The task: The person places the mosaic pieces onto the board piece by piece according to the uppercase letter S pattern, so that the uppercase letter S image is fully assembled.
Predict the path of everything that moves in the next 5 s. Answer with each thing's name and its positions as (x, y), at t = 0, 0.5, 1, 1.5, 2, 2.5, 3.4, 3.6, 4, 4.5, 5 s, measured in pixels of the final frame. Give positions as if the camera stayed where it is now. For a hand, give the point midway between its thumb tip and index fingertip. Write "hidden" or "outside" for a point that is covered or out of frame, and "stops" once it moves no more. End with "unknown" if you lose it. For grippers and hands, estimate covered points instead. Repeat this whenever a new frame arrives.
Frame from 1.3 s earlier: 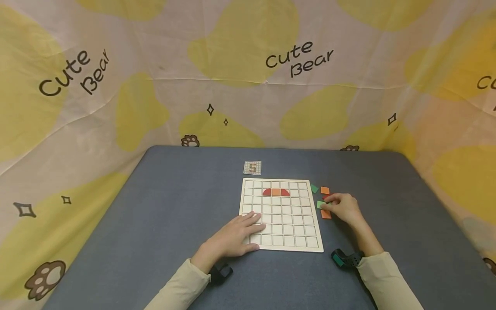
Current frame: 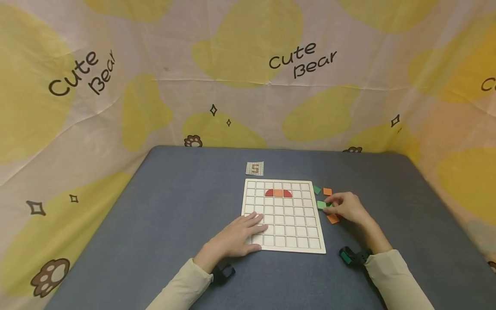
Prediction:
light green square tile: (322, 205) (311, 203) (303, 202) (291, 199) (282, 199) (275, 199) (268, 200) stops
right hand: (322, 207) (313, 205) (304, 204) (292, 201) (283, 200) (275, 199) (269, 200) (269, 200) (269, 201) (270, 201) (276, 200)

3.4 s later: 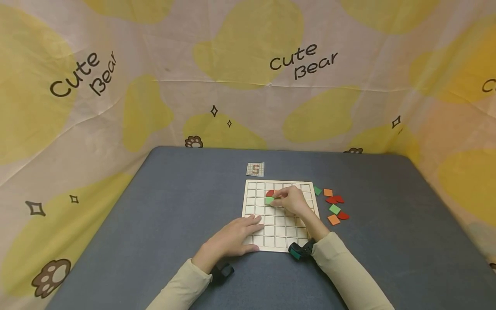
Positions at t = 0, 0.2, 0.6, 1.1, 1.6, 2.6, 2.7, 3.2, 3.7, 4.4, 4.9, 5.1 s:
right hand: (269, 201) (269, 201) (269, 202) (270, 202) (276, 201) (302, 194) (304, 194) (313, 192) (316, 193) stops

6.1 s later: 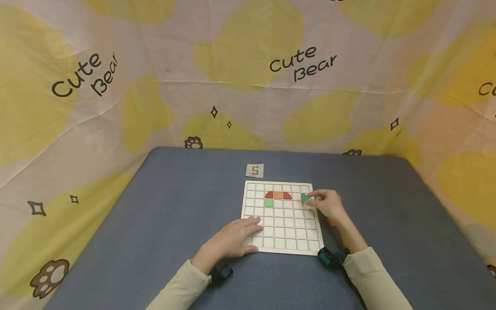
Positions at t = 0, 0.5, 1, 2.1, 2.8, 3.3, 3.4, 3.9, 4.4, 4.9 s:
dark green quarter-circle tile: (305, 197) (297, 202) (289, 204) (273, 210) stops
right hand: (304, 199) (296, 205) (289, 206) (272, 213) (269, 213) (269, 212) (269, 212) (269, 212) (270, 212) (283, 207)

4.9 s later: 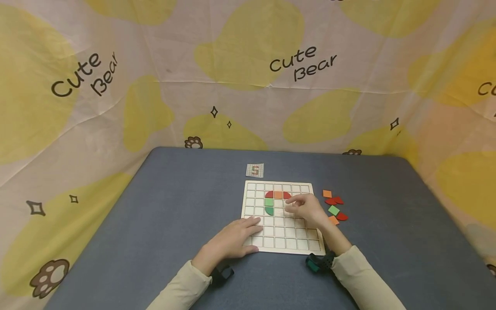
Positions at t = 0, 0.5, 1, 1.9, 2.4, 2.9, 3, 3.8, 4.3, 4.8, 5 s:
orange square tile: (327, 194) (327, 194) (327, 194) (327, 193) (327, 193) (327, 191) (327, 191) (328, 191) (322, 192) (316, 196) (315, 197)
right hand: (283, 207) (297, 202) (310, 197) (323, 192) (324, 193) (326, 190) (326, 191) (327, 192) (322, 194) (317, 198) (316, 199)

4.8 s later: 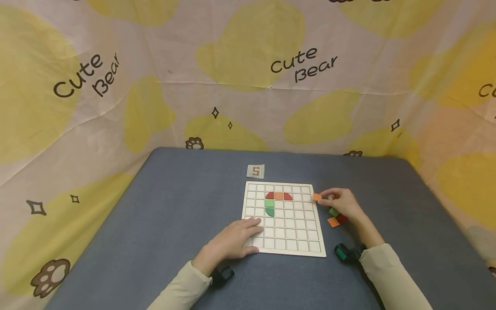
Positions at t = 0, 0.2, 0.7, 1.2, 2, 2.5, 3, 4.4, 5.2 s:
orange square tile: (317, 197) (316, 198) (310, 202) (305, 204) (296, 208) (288, 210) (283, 212) stops
right hand: (317, 199) (316, 200) (310, 204) (305, 206) (295, 210) (288, 212) (283, 214) (280, 214) (287, 214)

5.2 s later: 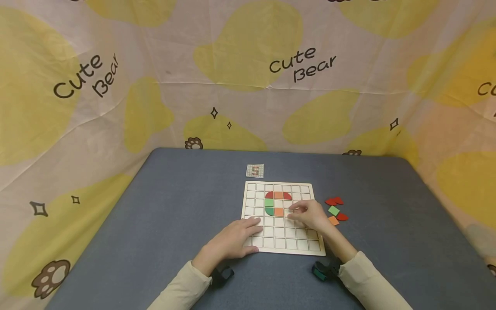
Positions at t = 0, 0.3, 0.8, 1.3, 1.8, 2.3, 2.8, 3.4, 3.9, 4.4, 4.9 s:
red quarter-circle tile: (343, 218) (343, 218) (343, 218) (343, 218) (343, 218) (341, 216) (342, 217) (342, 214) (343, 213) (342, 212) (329, 212)
right hand: (286, 214) (292, 213) (306, 213) (322, 213) (334, 216) (338, 217) (343, 221) (342, 218) (341, 217) (340, 216) (328, 216)

